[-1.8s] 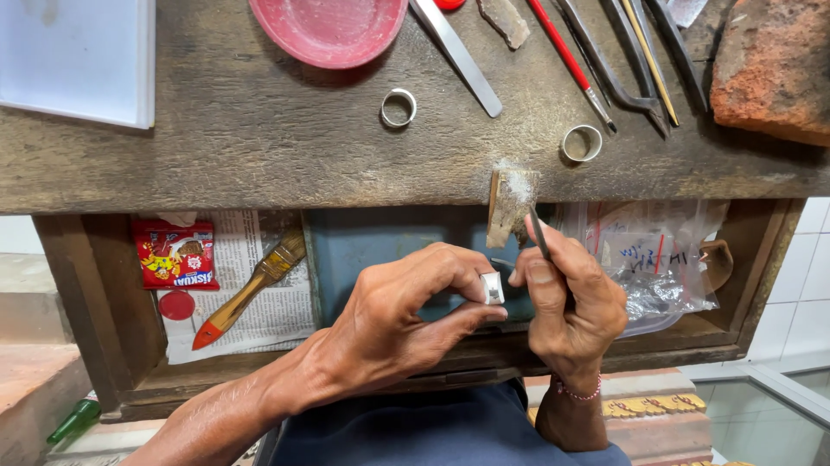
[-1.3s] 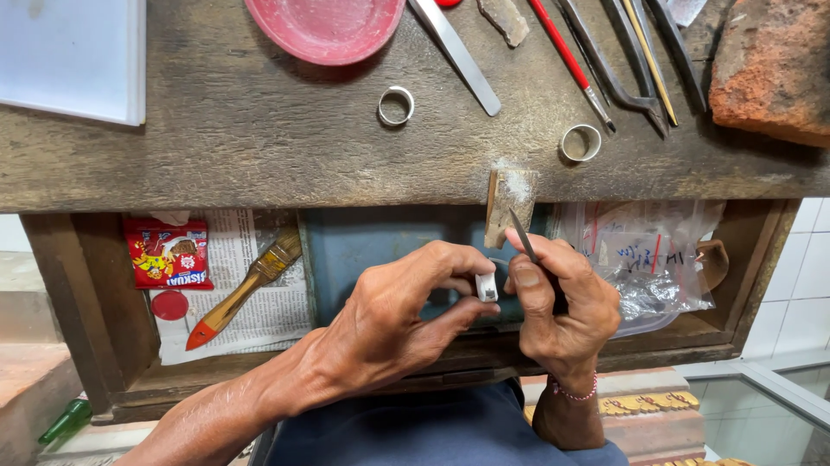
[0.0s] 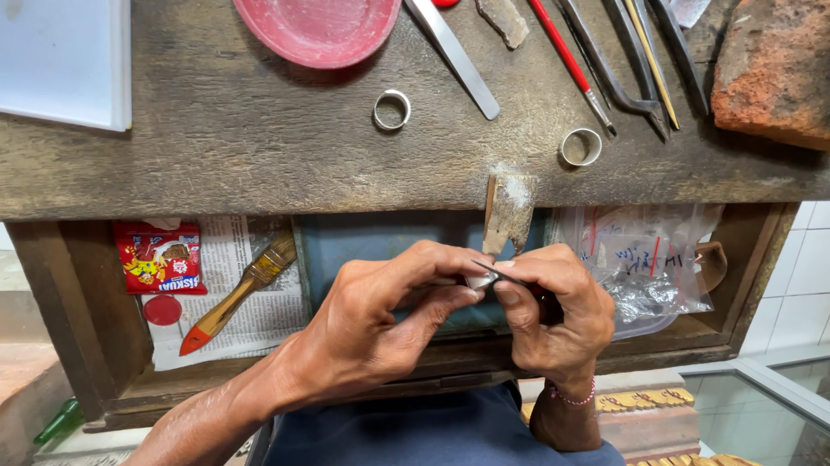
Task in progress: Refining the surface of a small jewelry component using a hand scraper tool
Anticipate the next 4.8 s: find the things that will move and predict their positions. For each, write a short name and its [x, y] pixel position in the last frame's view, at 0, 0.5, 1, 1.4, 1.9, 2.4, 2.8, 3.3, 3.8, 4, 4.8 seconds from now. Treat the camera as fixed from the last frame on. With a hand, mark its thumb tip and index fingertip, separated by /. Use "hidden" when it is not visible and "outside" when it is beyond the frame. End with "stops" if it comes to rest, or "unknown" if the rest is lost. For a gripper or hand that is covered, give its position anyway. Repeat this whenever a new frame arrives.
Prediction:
dark pointed metal hand file: [506, 277] [495, 311] [494, 305] [513, 261] [509, 257] [498, 259] [495, 261] stops
left hand: [470, 298]/[484, 271] [467, 310]/[492, 264] [467, 306]/[489, 266] [467, 302]/[478, 243] [464, 301]/[478, 249] [468, 307]/[474, 250] [468, 310]/[477, 247] [467, 308]/[480, 247] [468, 308]/[478, 254] [468, 304]/[472, 257] [470, 298]/[469, 257]
right hand: [507, 282]/[510, 270] [499, 307]/[501, 298] [503, 303]/[501, 289] [512, 279]/[515, 264] [510, 275]/[514, 257] [506, 276]/[511, 258] [502, 278]/[506, 261] stops

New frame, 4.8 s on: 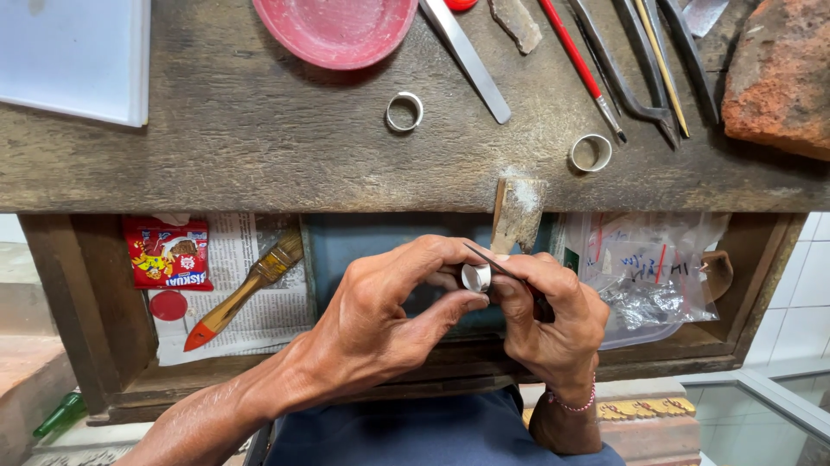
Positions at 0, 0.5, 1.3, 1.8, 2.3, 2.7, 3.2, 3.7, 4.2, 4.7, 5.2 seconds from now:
silver signet ring: [476, 277] [488, 286] [522, 215] [522, 195] [524, 185] [521, 184] [523, 185] [528, 189] [526, 190] [521, 194] [514, 195]
dark pointed metal hand file: [495, 264] [505, 265] [552, 225] [542, 224] [539, 225] [534, 211] [543, 224] [545, 224] [540, 209] [543, 213] [545, 220]
left hand: [478, 300]/[477, 259] [494, 311]/[497, 273] [511, 240]/[538, 200] [522, 213]/[542, 173] [526, 200]/[533, 174] [527, 200]/[524, 179] [527, 200]/[530, 172] [533, 203]/[532, 178] [531, 204]/[531, 184] [528, 213]/[524, 193] [523, 210]/[512, 196]
right hand: [504, 283]/[510, 267] [512, 283]/[516, 267] [566, 276]/[572, 247] [562, 267]/[567, 242] [572, 268]/[564, 243] [574, 258]/[560, 227] [599, 264]/[570, 236] [597, 267]/[570, 238] [592, 252]/[565, 223] [607, 256]/[568, 229] [612, 262]/[570, 237]

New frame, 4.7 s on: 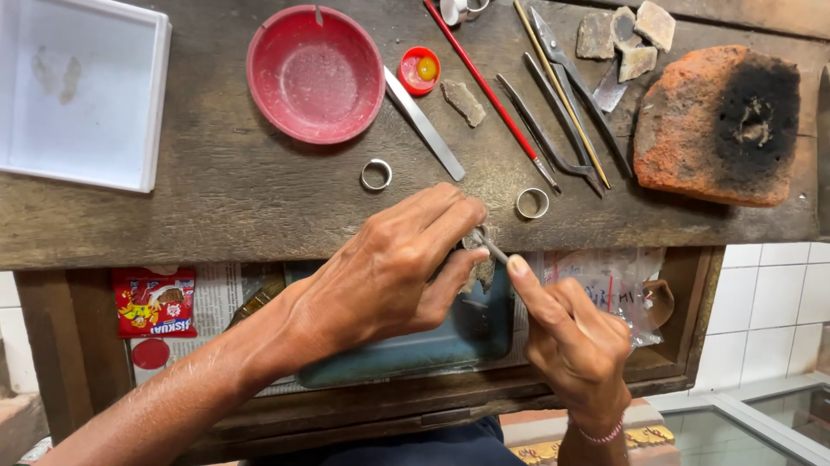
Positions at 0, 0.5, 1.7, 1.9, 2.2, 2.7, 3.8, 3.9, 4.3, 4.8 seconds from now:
right hand: [553, 287]/[518, 265] [557, 292]/[520, 272] [548, 279]/[518, 262] [554, 281]/[517, 260] [551, 280]/[518, 261] [563, 264]/[516, 247] [550, 274]/[516, 259] [547, 268]/[516, 255] [544, 260]/[508, 246] [553, 275]/[516, 262]

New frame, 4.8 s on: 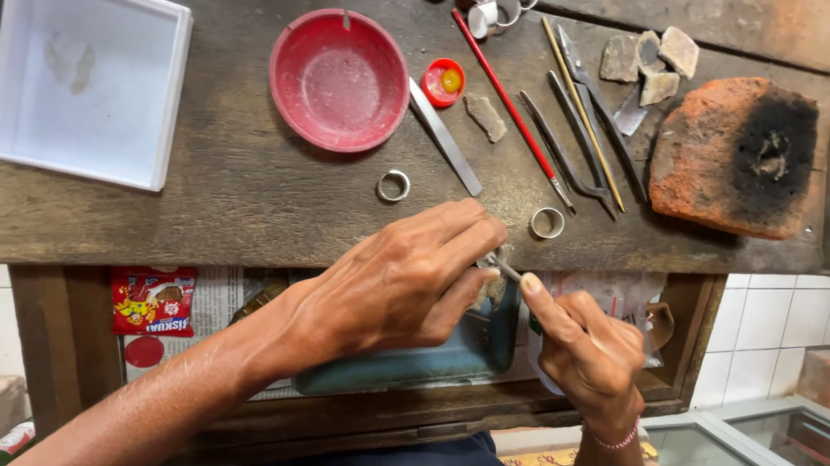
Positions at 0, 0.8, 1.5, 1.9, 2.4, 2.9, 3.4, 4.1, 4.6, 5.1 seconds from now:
left hand: [490, 270]/[490, 263] [490, 270]/[495, 257] [493, 264]/[500, 248] [494, 264]/[501, 248] [495, 265]/[502, 246] [495, 264]/[502, 245] [498, 274]/[502, 242] [502, 263]/[501, 248] stops
right hand: [566, 297]/[531, 282] [553, 302]/[525, 282] [556, 302]/[531, 284] [561, 297]/[529, 279] [546, 304]/[526, 283] [560, 290]/[527, 269] [554, 289]/[529, 267] [563, 294]/[529, 276] [562, 297]/[528, 277] [553, 285]/[523, 267]

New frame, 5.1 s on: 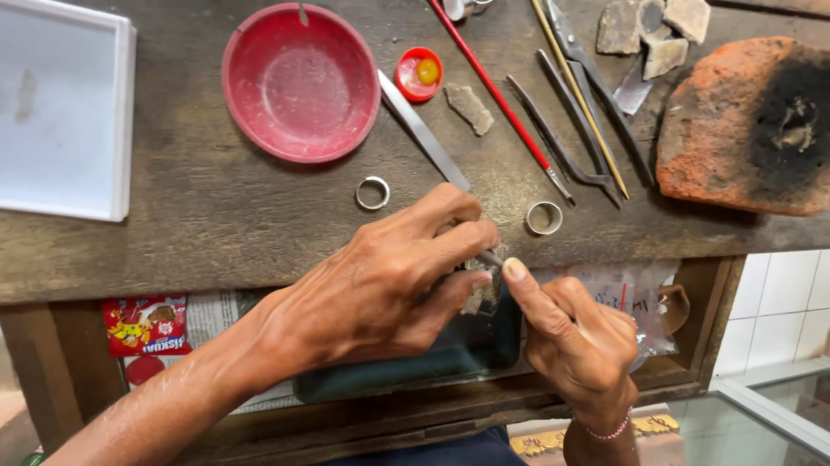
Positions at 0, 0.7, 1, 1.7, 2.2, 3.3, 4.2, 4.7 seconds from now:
right hand: [548, 284]/[514, 268] [547, 294]/[516, 280] [545, 291]/[515, 276] [554, 295]/[519, 274] [565, 290]/[523, 276] [552, 281]/[516, 268] [552, 287]/[518, 273] [560, 288]/[517, 277]

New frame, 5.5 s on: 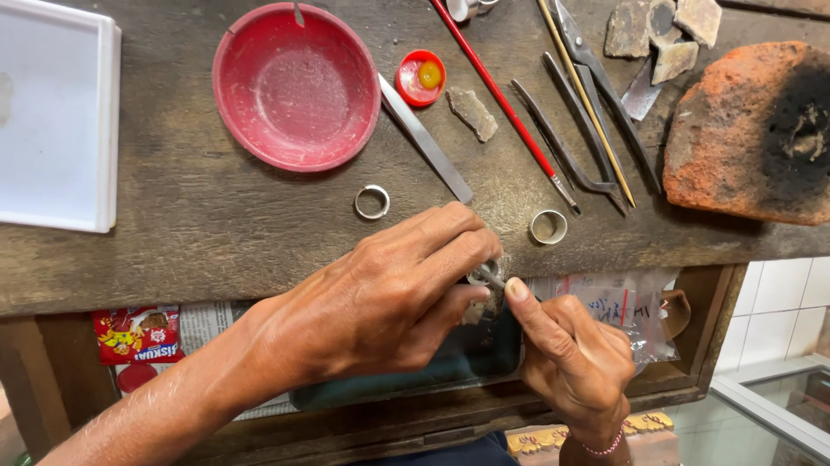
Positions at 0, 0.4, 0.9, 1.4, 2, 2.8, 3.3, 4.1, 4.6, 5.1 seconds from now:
silver signet ring: [482, 274] [483, 273] [484, 275] [479, 275] [487, 287] [484, 392] [473, 389] [469, 385] [466, 368] [463, 363]
dark pointed metal hand file: [497, 281] [501, 288] [500, 279] [502, 284] [533, 262] [529, 272] [528, 266] [534, 379] [486, 355] [481, 350]
left hand: [480, 287]/[492, 271] [477, 274]/[485, 275] [476, 277]/[492, 272] [477, 278]/[481, 275] [492, 302]/[501, 277] [486, 422]/[503, 378] [477, 416]/[491, 372] [453, 400]/[482, 379] [465, 396]/[481, 369] [463, 392]/[477, 361]
right hand: [537, 303]/[518, 288] [540, 313]/[521, 296] [544, 307]/[521, 288] [554, 307]/[522, 291] [559, 280]/[566, 260] [552, 302]/[550, 274] [555, 296]/[548, 270] [514, 376]/[504, 361] [480, 361]/[480, 343] [481, 360]/[481, 340]

